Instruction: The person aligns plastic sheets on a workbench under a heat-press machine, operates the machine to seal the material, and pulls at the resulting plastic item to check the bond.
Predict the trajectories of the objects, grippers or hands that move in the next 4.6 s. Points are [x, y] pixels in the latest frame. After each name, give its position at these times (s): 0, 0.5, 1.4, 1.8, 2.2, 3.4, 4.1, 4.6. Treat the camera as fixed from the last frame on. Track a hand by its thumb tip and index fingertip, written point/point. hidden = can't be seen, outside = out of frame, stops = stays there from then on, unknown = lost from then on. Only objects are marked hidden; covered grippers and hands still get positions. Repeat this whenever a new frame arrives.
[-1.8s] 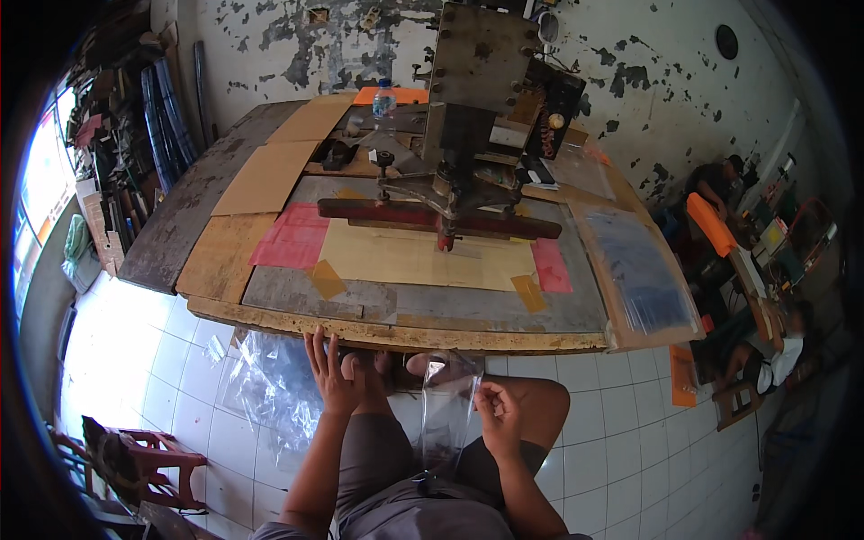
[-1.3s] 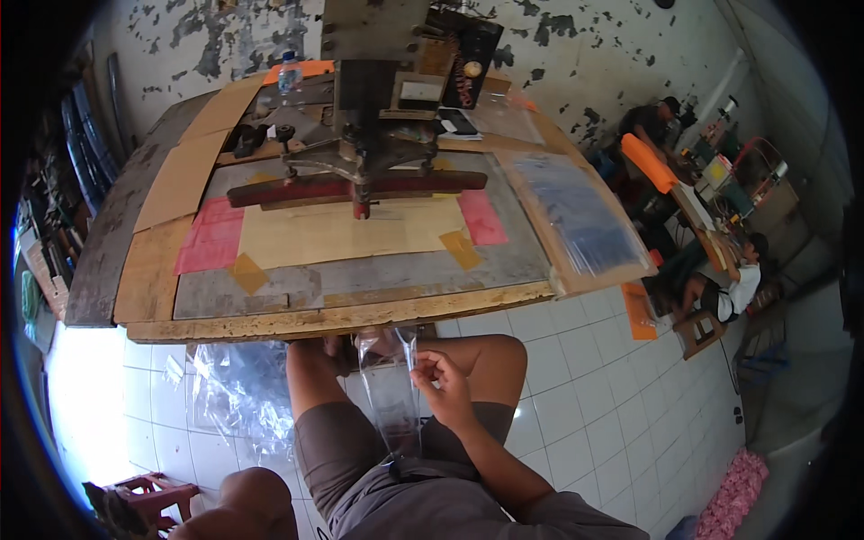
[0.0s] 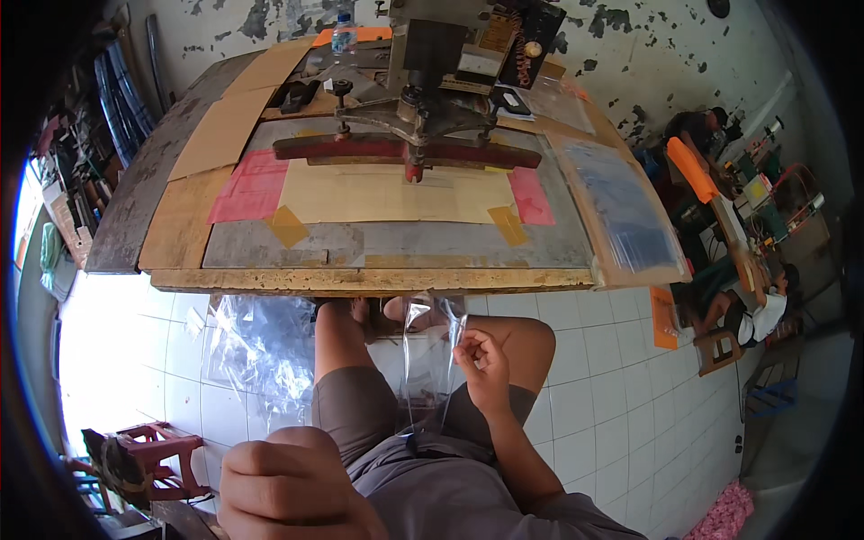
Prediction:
clear plastic sleeve: [431, 362] [433, 362] [431, 347] [450, 364] [425, 371] [409, 358] [406, 370] [439, 370]
left hand: outside outside [411, 305]/[403, 297] [407, 287]/[437, 274] [372, 278]/[368, 231] [284, 266]/[301, 271] [307, 349]/[313, 357] [331, 329]/[315, 292]
right hand: [457, 351]/[462, 336] [457, 353]/[464, 337] [448, 381]/[451, 363] [488, 362]/[490, 348] [488, 393]/[484, 387] [494, 390]/[489, 385] [498, 367]/[492, 365] [495, 341]/[489, 332]

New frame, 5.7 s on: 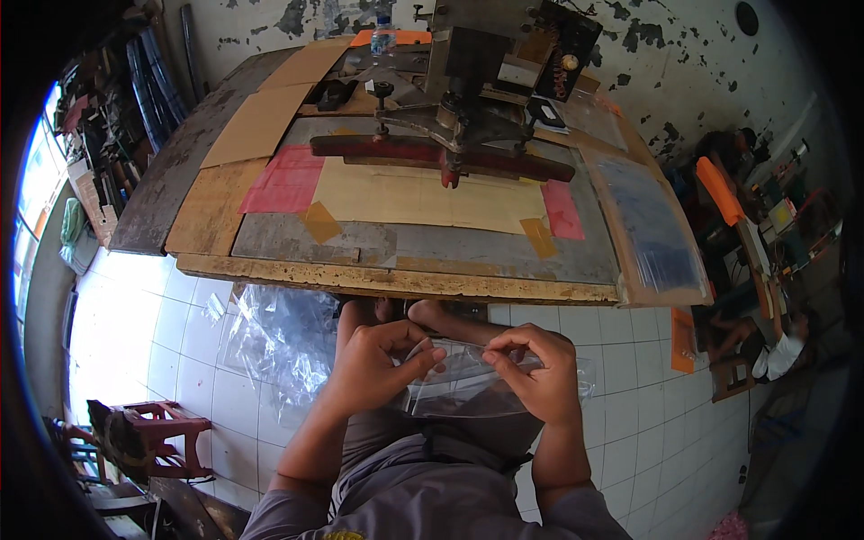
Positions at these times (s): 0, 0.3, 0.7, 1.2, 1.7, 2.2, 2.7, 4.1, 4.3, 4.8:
clear plastic sleeve: [466, 378] [464, 376] [458, 373] [430, 368] [439, 370] [436, 374] [447, 400] [515, 406] [511, 347] [484, 246]
left hand: [441, 352]/[430, 358] [435, 361]/[432, 361] [421, 348]/[407, 352] [367, 358]/[368, 365] [371, 378]/[391, 389] [370, 373]/[375, 397] [378, 398]/[394, 426] [462, 417]/[467, 436] [487, 288]/[487, 335] [604, 172]/[566, 195]
right hand: [489, 356]/[495, 346] [488, 354]/[495, 346] [470, 373]/[478, 343] [458, 406]/[456, 360] [480, 397]/[477, 365] [471, 402]/[474, 371] [488, 407]/[499, 385] [552, 412]/[585, 367] [578, 345]/[608, 305] [540, 252]/[534, 218]

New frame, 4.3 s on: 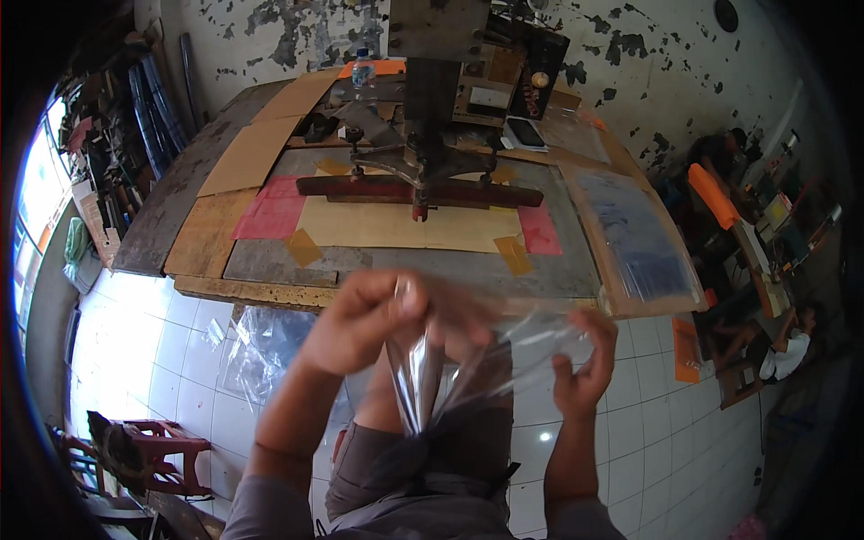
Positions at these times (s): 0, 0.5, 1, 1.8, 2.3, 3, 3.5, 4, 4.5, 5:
clear plastic sleeve: [466, 358] [437, 263] [418, 244] [401, 127] [430, 185] [436, 168] [428, 162] [430, 156] [468, 162] [473, 169]
left hand: [417, 296]/[429, 342] [525, 179]/[499, 207] [424, 133]/[380, 171] [442, 106]/[422, 109] [471, 147]/[481, 125] [456, 115]/[446, 109] [429, 102]/[413, 89] [408, 73]/[397, 60] [428, 109]/[414, 100] [426, 130]/[391, 132]
right hand: [546, 358]/[577, 317] [504, 268]/[499, 236] [528, 254]/[514, 229] [431, 123]/[433, 65] [473, 156]/[477, 88] [496, 115]/[496, 90] [502, 89]/[499, 77] [512, 79]/[509, 71] [535, 80]/[528, 77] [538, 76]/[534, 79]

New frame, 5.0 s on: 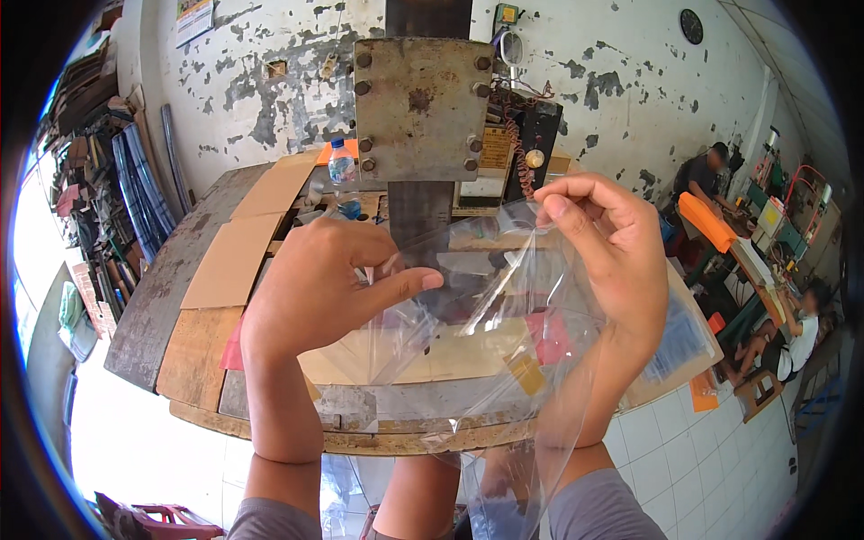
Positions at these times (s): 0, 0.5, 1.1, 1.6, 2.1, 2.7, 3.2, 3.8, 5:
clear plastic sleeve: [479, 337] [488, 319] [485, 318] [492, 316] [430, 295] [439, 307] [439, 310] [437, 303] [432, 300]
left hand: [415, 284]/[373, 289] [376, 274]/[353, 267] [365, 282]/[335, 274] [361, 272]/[360, 222] [297, 174]/[285, 138] [320, 205]/[312, 159] [318, 214]/[315, 166] [304, 194]/[300, 160] [287, 185]/[284, 152]
right hand: [551, 199]/[544, 199] [607, 172]/[594, 174] [629, 166]/[615, 166] [630, 164]/[615, 164] [594, 173]/[584, 172] [583, 199]/[576, 194] [584, 199]/[580, 192] [585, 197]/[579, 192] [590, 193]/[583, 196]

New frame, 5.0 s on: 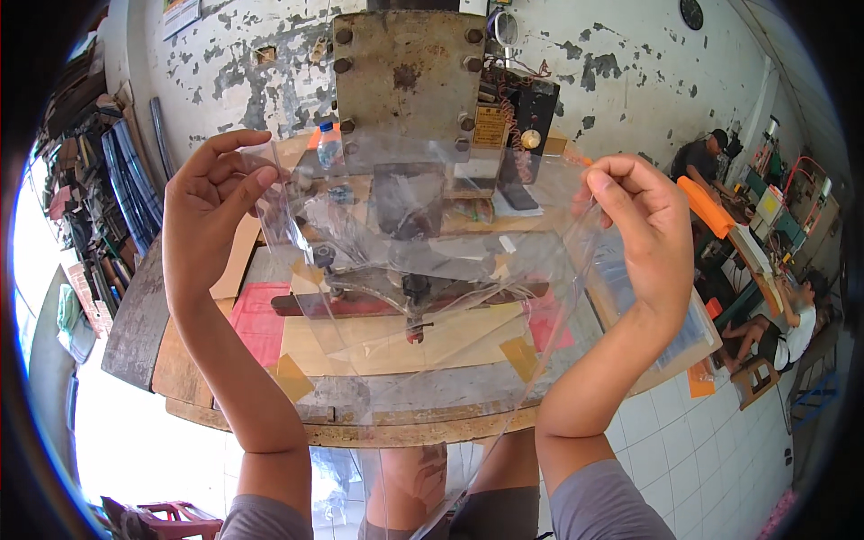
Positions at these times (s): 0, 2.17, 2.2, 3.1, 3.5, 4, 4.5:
clear plastic sleeve: [425, 290] [399, 304] [397, 304] [408, 301] [403, 296] [420, 284] [424, 286]
left hand: [269, 170]/[265, 135] [296, 166]/[292, 134] [296, 166]/[292, 134] [290, 173]/[289, 139] [277, 171]/[275, 136] [270, 166]/[266, 133] [276, 170]/[274, 135]
right hand: [595, 176]/[587, 179] outside/[412, 529] outside/[413, 529] [392, 535]/[435, 518] [532, 274]/[555, 225] [575, 178]/[569, 174] [580, 156]/[571, 146]

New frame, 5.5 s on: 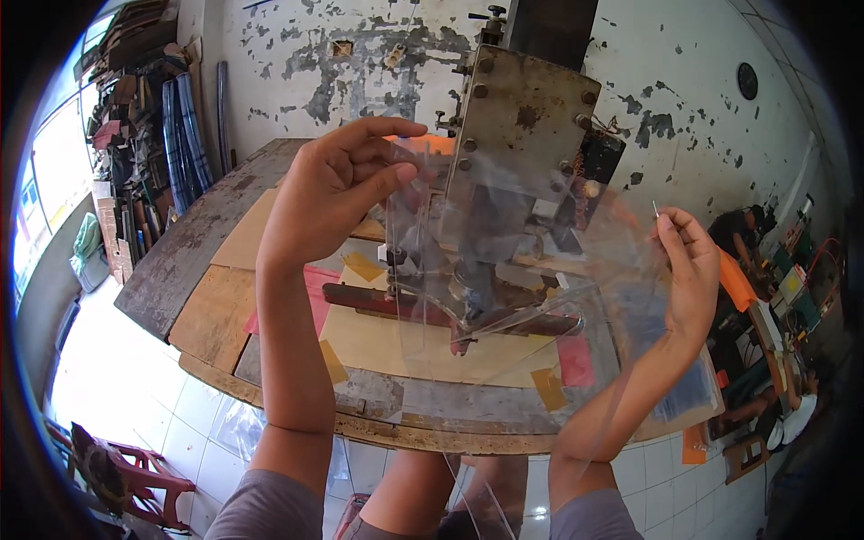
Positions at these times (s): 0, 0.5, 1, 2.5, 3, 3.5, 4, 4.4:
clear plastic sleeve: [513, 297] [516, 291] [520, 279] [515, 283] [513, 277] stops
left hand: [409, 171]/[416, 135] [412, 133]/[423, 129] [430, 122]/[414, 92] [407, 116]/[416, 104] [395, 120]/[403, 103] [386, 114]/[395, 95] stops
right hand: [663, 218]/[656, 215] [672, 202]/[658, 198] [683, 200]/[666, 195] [681, 198]/[661, 193] [679, 202]/[658, 203] [667, 198]/[649, 196] [664, 200]/[644, 211] [659, 204]/[645, 204]

